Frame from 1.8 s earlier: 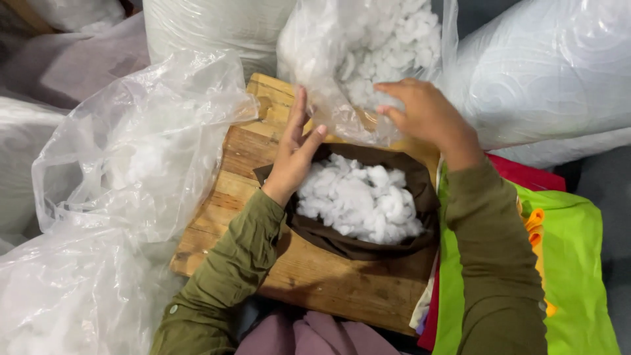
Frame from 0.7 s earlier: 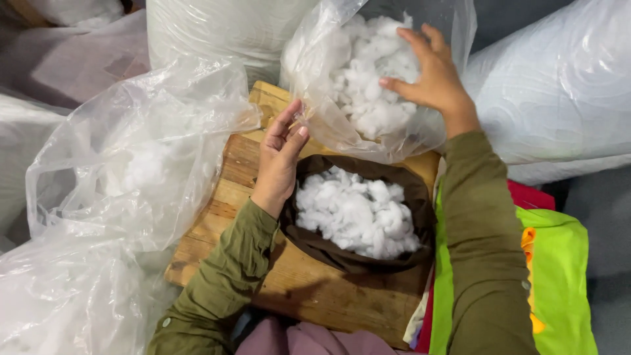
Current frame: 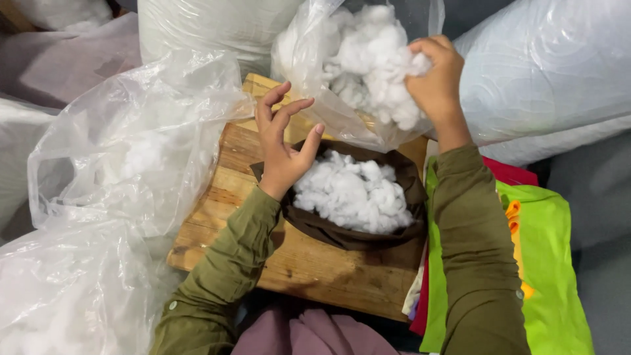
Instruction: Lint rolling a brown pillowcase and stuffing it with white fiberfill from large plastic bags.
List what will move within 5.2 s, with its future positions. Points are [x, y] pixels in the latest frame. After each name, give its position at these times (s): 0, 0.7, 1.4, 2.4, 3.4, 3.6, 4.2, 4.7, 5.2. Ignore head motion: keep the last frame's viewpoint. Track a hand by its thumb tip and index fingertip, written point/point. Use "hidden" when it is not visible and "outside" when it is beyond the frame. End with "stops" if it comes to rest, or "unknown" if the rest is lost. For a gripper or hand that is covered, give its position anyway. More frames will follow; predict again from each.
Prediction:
brown pillowcase: [350, 197] [350, 197] [350, 197] [350, 197] [347, 199] [347, 198] [376, 209] [356, 190] [363, 202]
clump of white fiberfill: [389, 71] [367, 182] [354, 189] [351, 188] hidden hidden hidden hidden hidden
left hand: [322, 123]/[313, 103] [372, 195]/[376, 163] [344, 198]/[343, 182] [354, 226]/[364, 161] [304, 182]/[296, 157] [295, 168]/[305, 145] [298, 182]/[314, 193] [301, 150]/[282, 150] [323, 159]/[315, 157]
right hand: [409, 76]/[406, 55] [370, 200]/[381, 170] [366, 202]/[359, 188] [362, 211]/[361, 177] [419, 189]/[414, 183] [425, 194]/[433, 191] [447, 218]/[443, 212] [434, 197]/[439, 188] [427, 201]/[430, 194]

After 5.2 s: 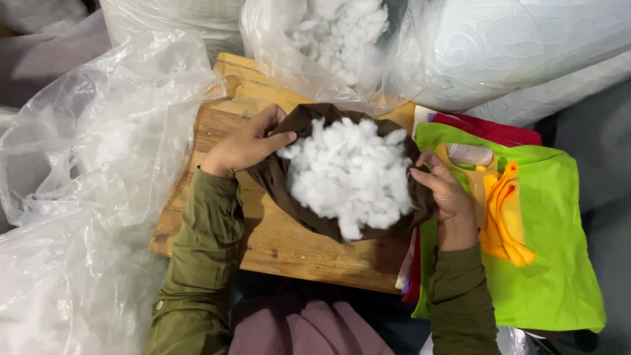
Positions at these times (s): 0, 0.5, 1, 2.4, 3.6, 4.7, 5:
brown pillowcase: [343, 176] [360, 181] [364, 199] [353, 177] [335, 205] [333, 211] [333, 211]
left hand: [291, 132]/[284, 131] [287, 168]/[292, 166] [323, 185]/[326, 161] [262, 178]/[250, 135] [279, 255]/[269, 231] outside/[15, 353] outside/[45, 330]
right hand: [416, 170]/[418, 163] [441, 178]/[440, 177] [416, 206]/[421, 162] [441, 193]/[451, 196] [355, 221]/[344, 198] outside [135, 272]/[131, 274]

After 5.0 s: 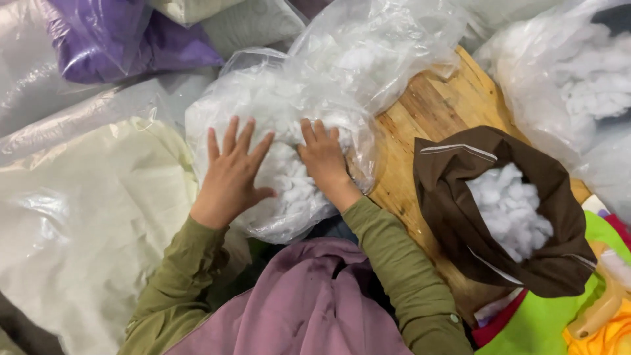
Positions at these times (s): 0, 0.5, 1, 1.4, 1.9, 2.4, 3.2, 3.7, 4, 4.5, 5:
brown pillowcase: [503, 210] [503, 210] [503, 210] [503, 210] [503, 210] [503, 210] [503, 210] [530, 201] [528, 198] [523, 194] [523, 194]
clump of white fiberfill: [314, 138] [355, 140] [562, 208] [598, 224] [563, 194] [487, 212] [547, 196] hidden hidden hidden hidden
left hand: [271, 199]/[271, 135] [271, 170]/[301, 143] [428, 275]/[453, 260] [554, 272]/outside [574, 175]/[604, 134] [475, 196]/[471, 190] [540, 186]/[557, 186] [521, 143]/[552, 113] [512, 115]/[533, 96] [487, 215]/[489, 206] [269, 136]/[275, 124]
right hand: [305, 148]/[302, 147] [353, 155]/[363, 132] [543, 206]/[574, 195] [591, 211]/outside [560, 228]/[622, 199] [494, 222]/[492, 218] [537, 223]/[542, 207] [526, 199]/[535, 175] [512, 205]/[517, 182] [537, 202]/[537, 187] [272, 214]/[256, 179]

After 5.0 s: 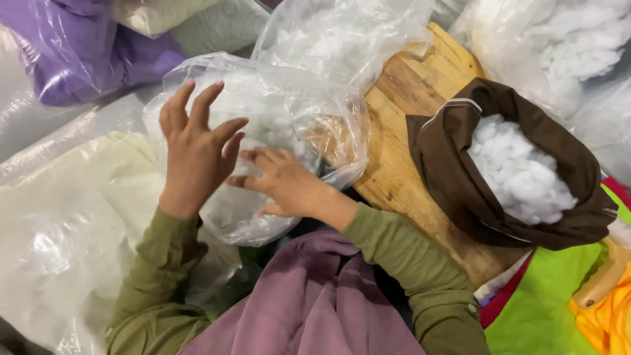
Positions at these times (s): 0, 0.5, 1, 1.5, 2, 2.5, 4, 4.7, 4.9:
clump of white fiberfill: hidden [270, 135] [299, 110] [319, 97] [555, 150] [576, 178] [505, 162] [512, 157] [521, 149]
large clear plastic bag of fiberfill: [258, 148] [260, 129] [254, 135] stops
left hand: [241, 135]/[244, 121] [218, 37]/[232, 23] [238, 121]/[243, 60] [286, 167]/[286, 85] [497, 276]/[518, 204] [591, 194]/outside [479, 170]/[513, 150] [543, 134]/[541, 126] [533, 110]/[520, 96]
right hand: [255, 212]/[234, 179] [277, 151]/[271, 126] [318, 122]/[309, 100] [320, 111]/[329, 85] [556, 154]/[560, 148] [569, 195]/[574, 187] [524, 172]/[514, 161] [540, 185]/[529, 172] [542, 164]/[540, 142]

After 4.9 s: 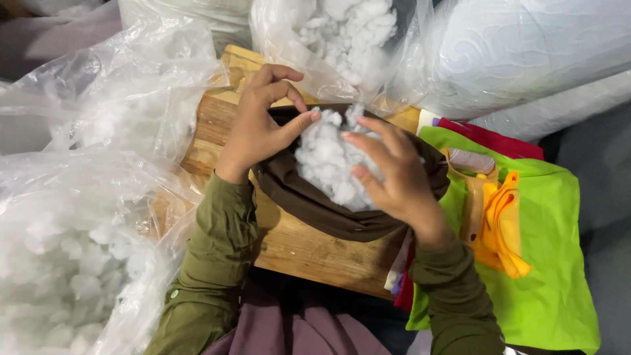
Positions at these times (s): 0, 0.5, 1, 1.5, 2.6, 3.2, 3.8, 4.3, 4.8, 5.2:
brown pillowcase: [345, 173] [346, 168] [346, 171] [375, 195] [399, 134] [330, 195] [331, 190] [337, 183] [334, 185] [333, 192]
left hand: [317, 119]/[300, 110] [294, 104]/[285, 116] [309, 158]/[288, 152] [216, 148]/[239, 125] unknown
right hand: [357, 162]/[345, 141] [447, 128]/[428, 124] [431, 173]/[420, 187] [539, 232]/[505, 198] [602, 224]/[608, 173] [397, 267]/[389, 245] [351, 154]/[365, 118] [352, 167]/[358, 135] [377, 140]/[386, 118] [343, 165]/[348, 134]

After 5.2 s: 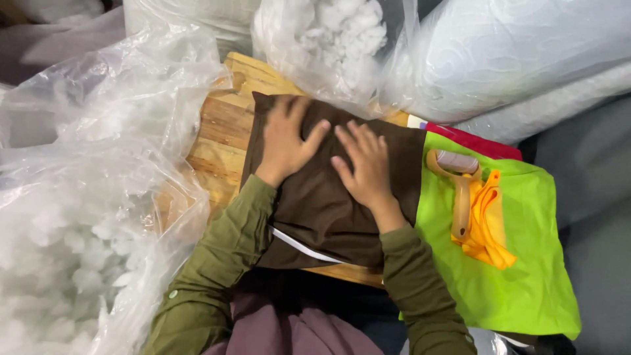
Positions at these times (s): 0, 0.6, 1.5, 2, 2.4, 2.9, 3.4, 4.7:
brown pillowcase: [333, 182] [336, 180] [336, 181] [340, 179] [342, 182] [338, 184] [396, 202] [331, 172]
left hand: [325, 127]/[305, 93] [326, 116]/[306, 87] [318, 116]/[306, 94] [298, 96]/[277, 84] [332, 124]/[300, 91] [327, 128]/[299, 103] [360, 191]/[344, 154] [347, 135]/[337, 91]
right hand: [343, 156]/[346, 127] [361, 143]/[373, 120] [334, 160]/[344, 124] [421, 125]/[416, 117] [402, 131]/[402, 121] [382, 225]/[405, 193] [429, 216]/[494, 185] [348, 148]/[357, 117]

